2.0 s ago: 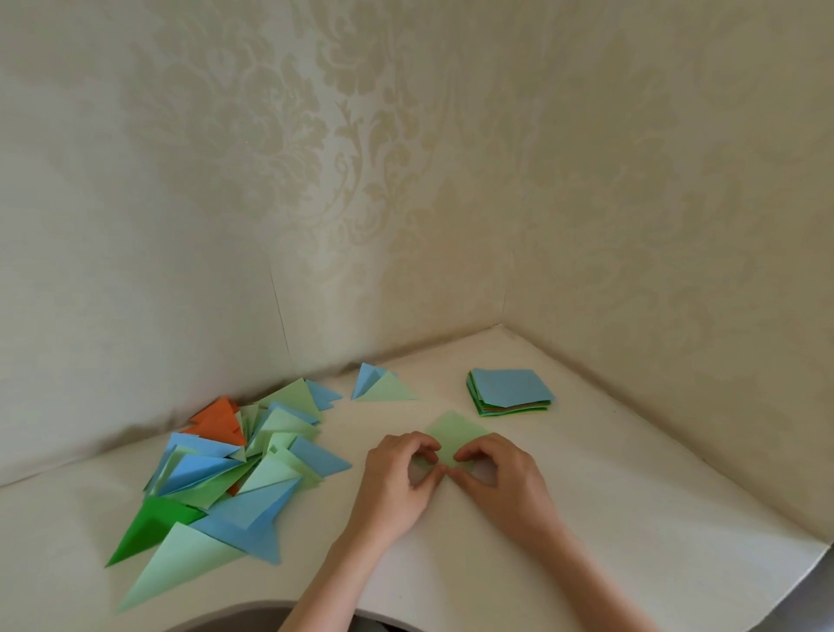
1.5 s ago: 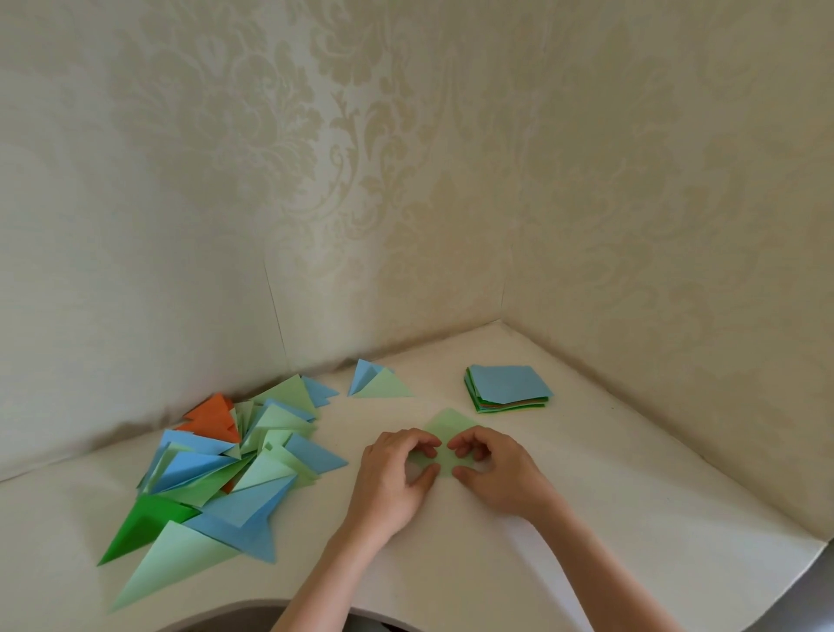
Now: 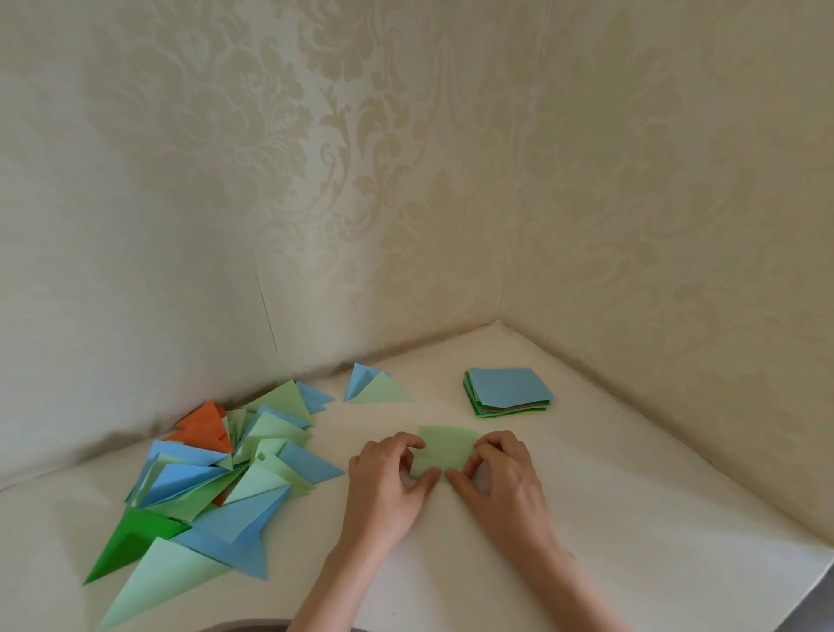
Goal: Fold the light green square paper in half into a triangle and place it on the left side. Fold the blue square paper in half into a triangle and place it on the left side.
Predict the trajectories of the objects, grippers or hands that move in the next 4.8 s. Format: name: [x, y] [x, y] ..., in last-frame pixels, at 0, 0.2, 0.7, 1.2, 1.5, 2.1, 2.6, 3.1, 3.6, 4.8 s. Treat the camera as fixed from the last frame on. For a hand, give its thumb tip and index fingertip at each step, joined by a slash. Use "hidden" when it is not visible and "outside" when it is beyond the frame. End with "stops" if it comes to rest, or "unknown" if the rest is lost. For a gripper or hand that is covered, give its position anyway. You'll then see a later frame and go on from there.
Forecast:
light green square paper: [446, 448] [446, 453] [455, 455] [446, 458] [433, 459] [436, 454] [434, 459] [434, 456] [397, 408] [381, 389]
blue square paper: [509, 386] [509, 386] [509, 386] [509, 386] [509, 386] [509, 386] [509, 386] [509, 386] [509, 386] [471, 420]
left hand: [441, 466]/[427, 445] [425, 469]/[425, 447] [432, 464]/[444, 464] [427, 492]/[435, 482] [400, 478]/[409, 470] [422, 460]/[414, 439] [389, 466]/[406, 450] [440, 456]/[415, 437] [373, 413]/[376, 405] [437, 440]/[434, 419]
right hand: [449, 473]/[469, 477] [452, 474]/[464, 459] [480, 470]/[460, 448] [466, 478]/[460, 456] [455, 468]/[461, 468] [436, 455]/[460, 445] [466, 460]/[473, 446] [468, 459]/[471, 447] [478, 431]/[487, 417] [479, 434]/[482, 436]

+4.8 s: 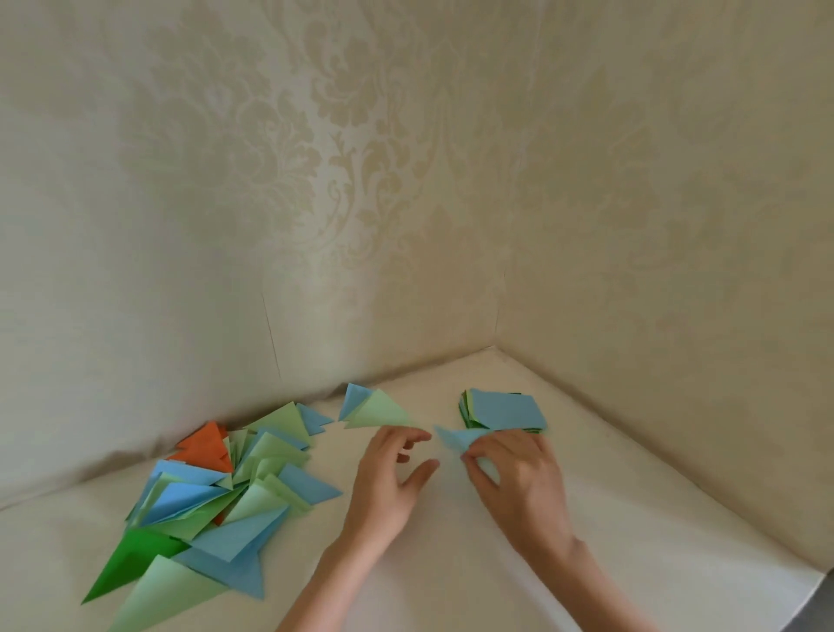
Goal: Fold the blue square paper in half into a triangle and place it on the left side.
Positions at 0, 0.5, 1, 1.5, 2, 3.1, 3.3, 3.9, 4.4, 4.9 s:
blue square paper: [467, 442] [463, 466] [461, 471] [460, 474] [455, 470] [448, 473] [449, 477] [455, 486] [436, 483] [439, 477]
left hand: [433, 461]/[430, 440] [443, 488]/[441, 486] [449, 484]/[437, 483] [424, 478]/[439, 471] [420, 487]/[438, 465] [439, 485]/[433, 461] [421, 483]/[427, 462] [464, 509]/[447, 482] [410, 490]/[416, 487] [439, 484]/[428, 464]
right hand: [473, 455]/[476, 458] [457, 494]/[461, 497] [453, 492]/[466, 477] [468, 494]/[466, 476] [465, 485]/[466, 488] [452, 494]/[471, 499] [457, 494]/[467, 477] [484, 500]/[467, 480] [457, 487]/[462, 488] [451, 484]/[468, 489]

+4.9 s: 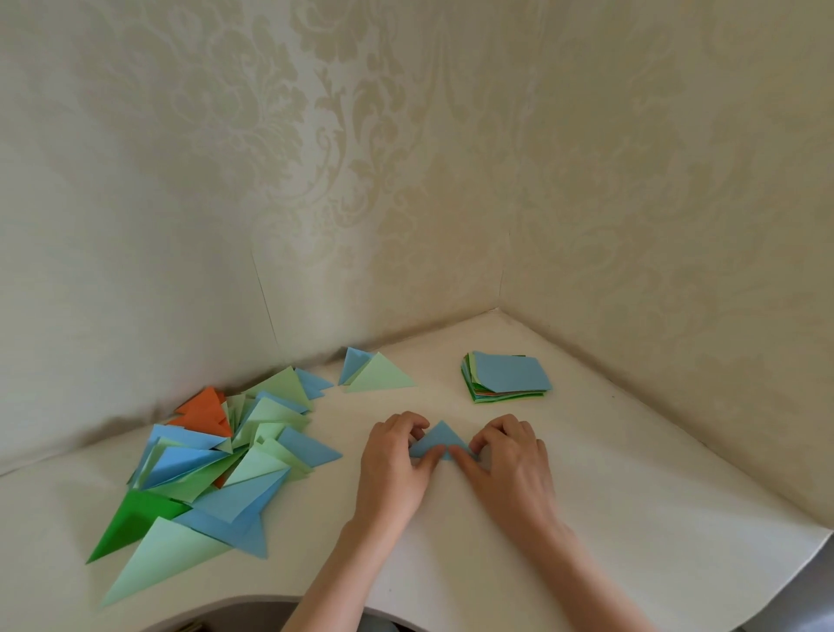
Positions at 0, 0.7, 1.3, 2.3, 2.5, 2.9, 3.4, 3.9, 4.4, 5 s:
blue square paper: [440, 439] [440, 446] [443, 446] [381, 377] stops
blue square paper: [511, 373] [511, 373] [511, 373] [503, 366] [502, 367] [466, 420] [472, 425] [471, 425] [470, 428] [464, 426]
left hand: [441, 447]/[429, 427] [407, 439]/[419, 431] [432, 448]/[436, 423] [370, 378]/[364, 367] [371, 375]/[363, 360] [431, 444]/[442, 418] [454, 452]/[448, 444] [452, 451]/[450, 443] [428, 460]/[449, 439] [440, 450]/[441, 450]
right hand: [453, 446]/[470, 451] [468, 448]/[475, 442] [468, 448]/[474, 444] [484, 398]/[486, 402] [490, 388]/[493, 396] [462, 434]/[462, 434] [461, 458]/[466, 453] [464, 458]/[465, 441] [466, 455]/[472, 458] [466, 460]/[471, 456]

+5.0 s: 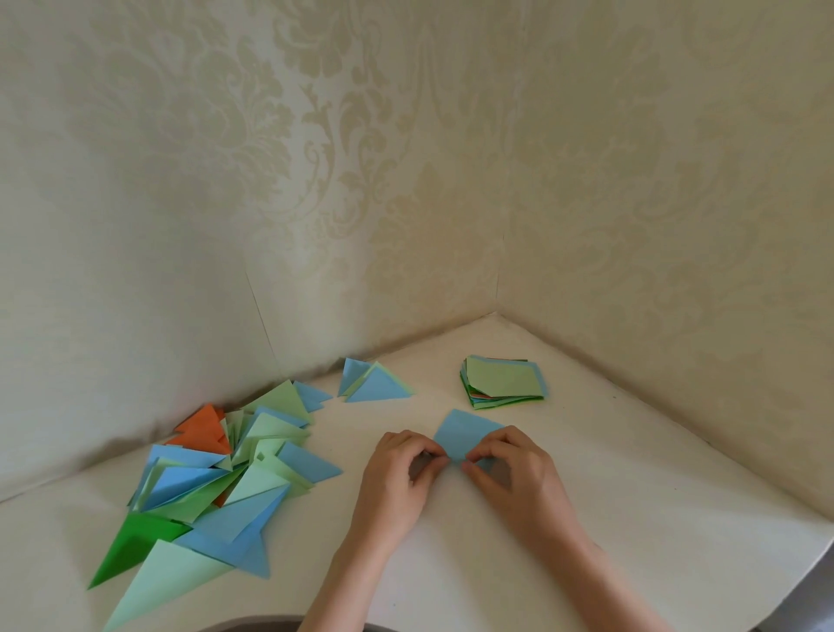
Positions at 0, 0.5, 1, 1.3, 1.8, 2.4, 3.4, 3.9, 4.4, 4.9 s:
blue square paper: [464, 434] [457, 444] [459, 444] [459, 445] [473, 449] [448, 451] [447, 450] [450, 450] [450, 452] [389, 387]
left hand: [441, 459]/[442, 459] [445, 457]/[439, 445] [442, 454]/[433, 439] [424, 456]/[429, 446] [462, 463]/[451, 452] [422, 470]/[427, 463] [427, 447]/[420, 430] [427, 446]/[415, 440] [439, 451]/[440, 435] [375, 380]/[373, 373]
right hand: [467, 468]/[473, 464] [468, 462]/[478, 471] [466, 466]/[485, 471] [473, 464]/[475, 445] [504, 458]/[477, 434] [468, 466]/[474, 459] [476, 452]/[485, 442] [484, 458]/[487, 450] [482, 460]/[489, 451] [484, 396]/[491, 379]

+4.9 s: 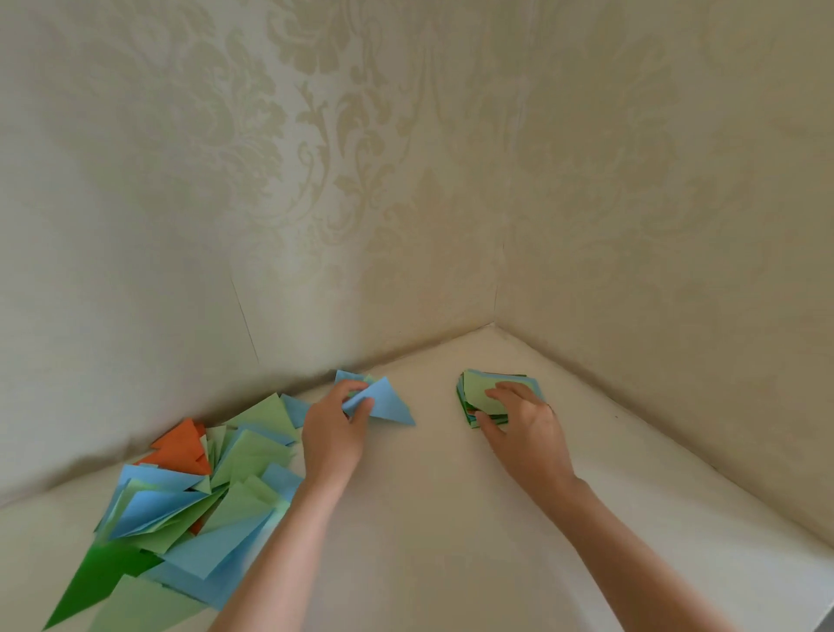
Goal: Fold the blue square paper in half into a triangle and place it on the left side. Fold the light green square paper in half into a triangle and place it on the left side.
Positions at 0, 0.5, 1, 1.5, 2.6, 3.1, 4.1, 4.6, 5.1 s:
light green square paper: [487, 391] [492, 395] [486, 416] [468, 464] [456, 465] [456, 463] [453, 464] [455, 470] [460, 478]
left hand: [367, 395]/[366, 387] [362, 408]/[351, 393] [389, 432]/[385, 411] [425, 483]/[437, 456] [432, 489]/[440, 453] [421, 481]/[436, 474] [451, 479]/[431, 448] [430, 480]/[434, 456] [421, 483]/[439, 483]
right hand: [482, 415]/[489, 395] [485, 419]/[485, 427] [483, 423]/[485, 427] [459, 491]/[460, 496] [469, 488]/[461, 472] [470, 478]/[471, 480] [461, 486]/[475, 487] [478, 487]/[468, 464] [480, 490]/[466, 463]

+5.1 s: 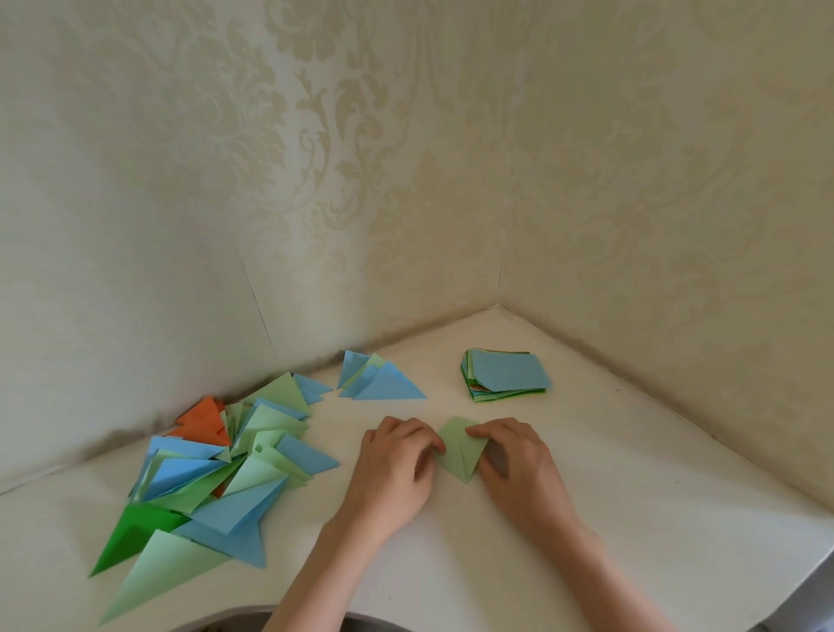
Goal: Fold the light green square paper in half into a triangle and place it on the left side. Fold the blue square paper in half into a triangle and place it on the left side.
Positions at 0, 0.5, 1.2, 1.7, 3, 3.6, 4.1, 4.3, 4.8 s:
light green square paper: [461, 447] [459, 449] [443, 441] [444, 446] [414, 416] [399, 388] [398, 390] [370, 403] [393, 414]
blue square paper: [508, 370] [508, 370] [508, 370] [508, 370] [508, 370] [500, 363] [501, 374] [478, 409] [468, 432]
left hand: [425, 451]/[442, 452] [436, 469]/[443, 458] [452, 443]/[429, 434] [436, 441]/[431, 436] [400, 414]/[397, 406] [390, 393]/[381, 387] [395, 397]/[386, 385] [441, 424]/[438, 403] [456, 468]/[454, 463]
right hand: [482, 459]/[468, 434] [461, 464]/[469, 443] [457, 446]/[473, 456] [465, 451]/[474, 442] [482, 433]/[485, 424] [491, 398]/[489, 397] [500, 398]/[507, 397] [482, 432]/[488, 432] [460, 479]/[466, 474]

